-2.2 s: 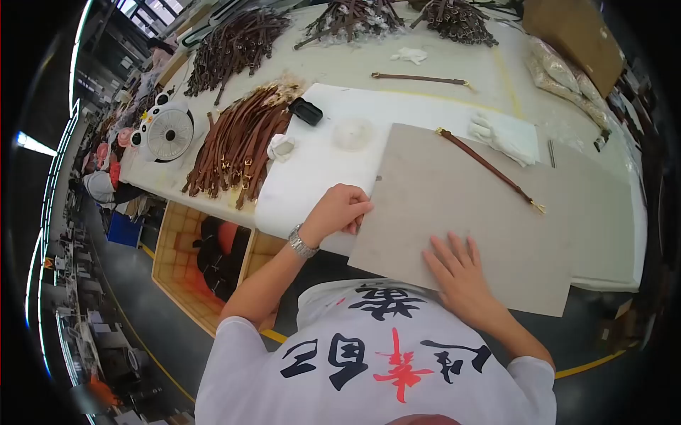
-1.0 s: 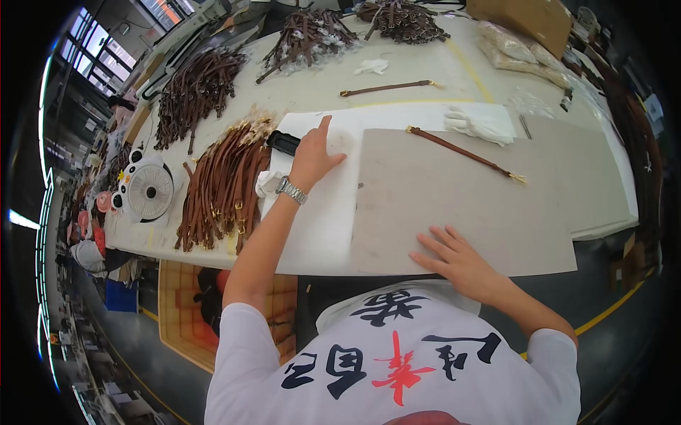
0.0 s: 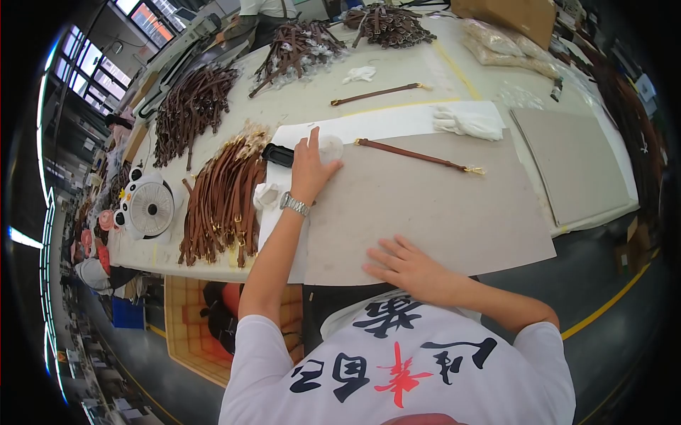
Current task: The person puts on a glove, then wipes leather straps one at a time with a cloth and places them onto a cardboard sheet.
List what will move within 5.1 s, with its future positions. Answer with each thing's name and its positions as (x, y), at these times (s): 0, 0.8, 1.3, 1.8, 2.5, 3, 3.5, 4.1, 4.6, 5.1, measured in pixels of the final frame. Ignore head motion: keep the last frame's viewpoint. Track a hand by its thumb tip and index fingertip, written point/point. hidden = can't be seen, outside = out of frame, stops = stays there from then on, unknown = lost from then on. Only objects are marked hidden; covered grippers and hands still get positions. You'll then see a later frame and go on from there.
brown leather strap with gold buckle: (419, 156) (414, 159) (406, 192) stops
left hand: (337, 161)/(314, 125) (347, 235)/(351, 228) (369, 233)/(377, 226) (316, 311)/(320, 307) (341, 274)/(331, 271) (351, 262)/(351, 255) (354, 254)/(349, 247) (350, 256)/(345, 250) (345, 266)/(345, 267) (330, 318)/(326, 306)
right hand: (399, 279)/(366, 266) (448, 172)/(440, 164) (469, 149)/(467, 135) (488, 307)/(488, 306) (476, 278)/(474, 258) (466, 306)/(462, 297) (399, 276)/(393, 269) (363, 266)/(356, 257) (480, 303)/(484, 295) (561, 328)/(559, 325)

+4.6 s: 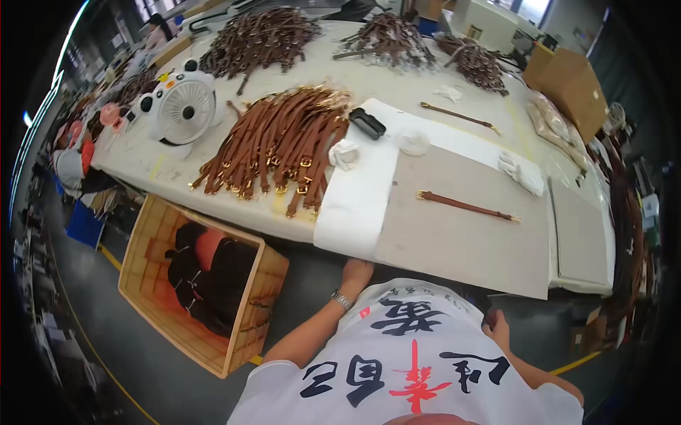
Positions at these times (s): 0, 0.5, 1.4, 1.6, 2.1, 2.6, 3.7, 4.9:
black-framed eyeglasses: hidden (538, 357) (498, 234) (499, 233) (494, 254) (547, 253) hidden hidden
left hand: (373, 255)/(368, 256) (351, 302)/(346, 290) (484, 262)/(484, 241) (487, 254)/(487, 248) (476, 247)/(475, 243) (515, 257)/(511, 235) unknown
right hand: (485, 323)/(490, 317) (536, 363)/(535, 360) (496, 244)/(485, 233) (495, 243)/(484, 228) (509, 254)/(511, 247) (576, 253)/(578, 236) unknown

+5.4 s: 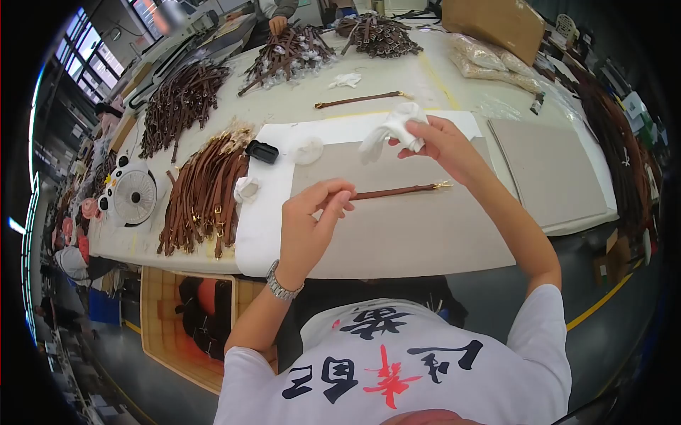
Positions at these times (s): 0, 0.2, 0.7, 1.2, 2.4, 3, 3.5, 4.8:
white glove: (396, 127) (359, 179) (323, 221) (289, 277) (256, 312) (268, 303) (264, 290) hidden
left hand: (348, 196)/(352, 190) (340, 202)/(333, 189) (300, 234)/(296, 228) (278, 285)/(272, 280) (252, 313)/(249, 311) (283, 319)/(276, 317) (304, 313)/(294, 314) (300, 309)/(295, 315)
right hand: (410, 120)/(394, 128) (370, 171)/(354, 183) (333, 223)/(324, 224) (287, 281)/(286, 275) (277, 320)/(260, 319) (304, 323)/(287, 320) (296, 295)/(283, 291) (278, 293)/(268, 301)

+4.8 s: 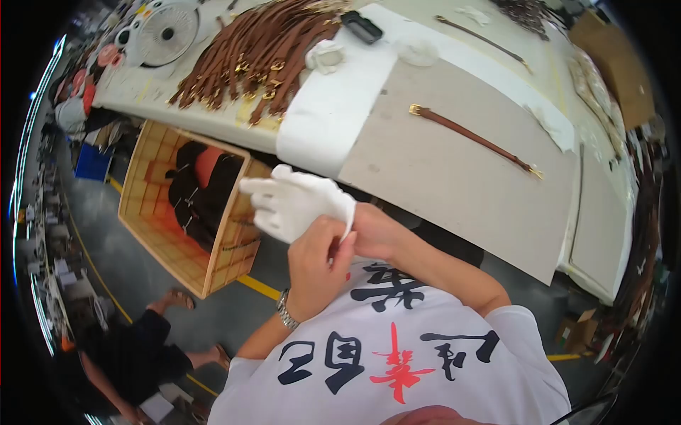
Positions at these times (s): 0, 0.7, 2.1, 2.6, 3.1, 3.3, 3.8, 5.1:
left hand: (352, 233)/(343, 238) (336, 228)/(332, 236) (306, 236)/(303, 235) (325, 241)/(320, 245) (300, 217)/(296, 213) (317, 222)/(312, 217) (327, 223)/(317, 230) (330, 224)/(331, 217)
right hand: (325, 199)/(302, 203) (314, 227)/(300, 224) (308, 172)/(278, 160) (290, 211)/(267, 194) (295, 209)/(282, 190) (302, 208)/(293, 197) (299, 212)/(296, 194) (315, 194)/(312, 165)

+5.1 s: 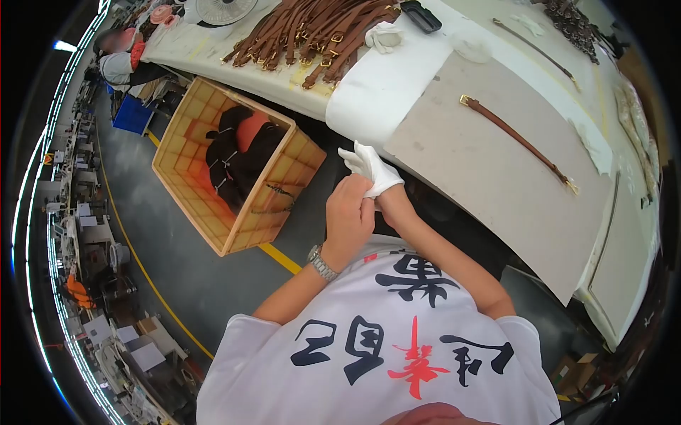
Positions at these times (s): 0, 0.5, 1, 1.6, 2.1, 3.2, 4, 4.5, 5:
left hand: (367, 195)/(369, 188) (357, 196)/(361, 192) (339, 190)/(336, 180) (335, 190)/(342, 196) (345, 188)/(348, 168) (408, 178)/(432, 155) (502, 175)/(505, 181) (484, 114)/(496, 109) (478, 89)/(477, 89)
right hand: (357, 164)/(357, 138) (322, 175)/(311, 154) (298, 132)/(293, 129) (263, 132)/(259, 100) (309, 107)/(305, 66) (403, 101)/(406, 84) (416, 65)/(404, 34) (581, 180)/(587, 165) (582, 171)/(574, 166)

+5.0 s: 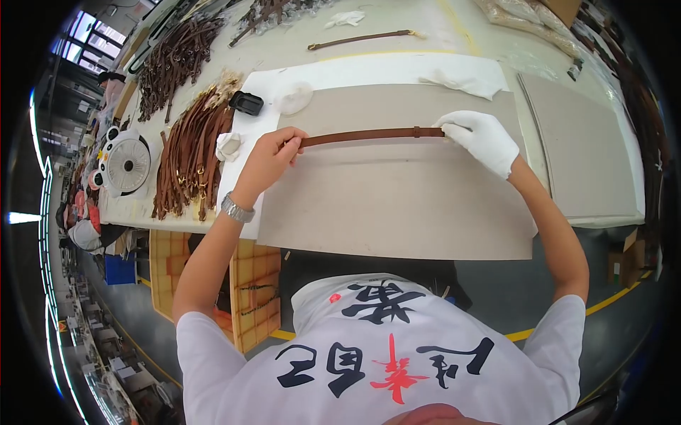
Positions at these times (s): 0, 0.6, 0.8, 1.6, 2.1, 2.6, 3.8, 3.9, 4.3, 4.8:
brown leather strap with gold buckle: (378, 133) (374, 156) (372, 161) (376, 164) (366, 160) (362, 161) (360, 160) (360, 161) (354, 159) (354, 159)
crumpled white cloth: (228, 147) (228, 147) (228, 147) (228, 147) (228, 147) (228, 147) (229, 141) (225, 132) (247, 128) (266, 88)
left hand: (300, 142)/(304, 140) (285, 162)/(300, 159) (287, 166)/(298, 165) (306, 170)/(308, 153) (326, 189)/(332, 154) (323, 193)/(330, 166) (231, 144)/(227, 126) (230, 132)/(225, 122) (238, 123)/(246, 111) (275, 95)/(269, 86)
right hand: (448, 124)/(442, 125) (452, 146)/(441, 134) (449, 146)/(438, 133) (445, 156)/(433, 134) (426, 159)/(413, 141) unknown

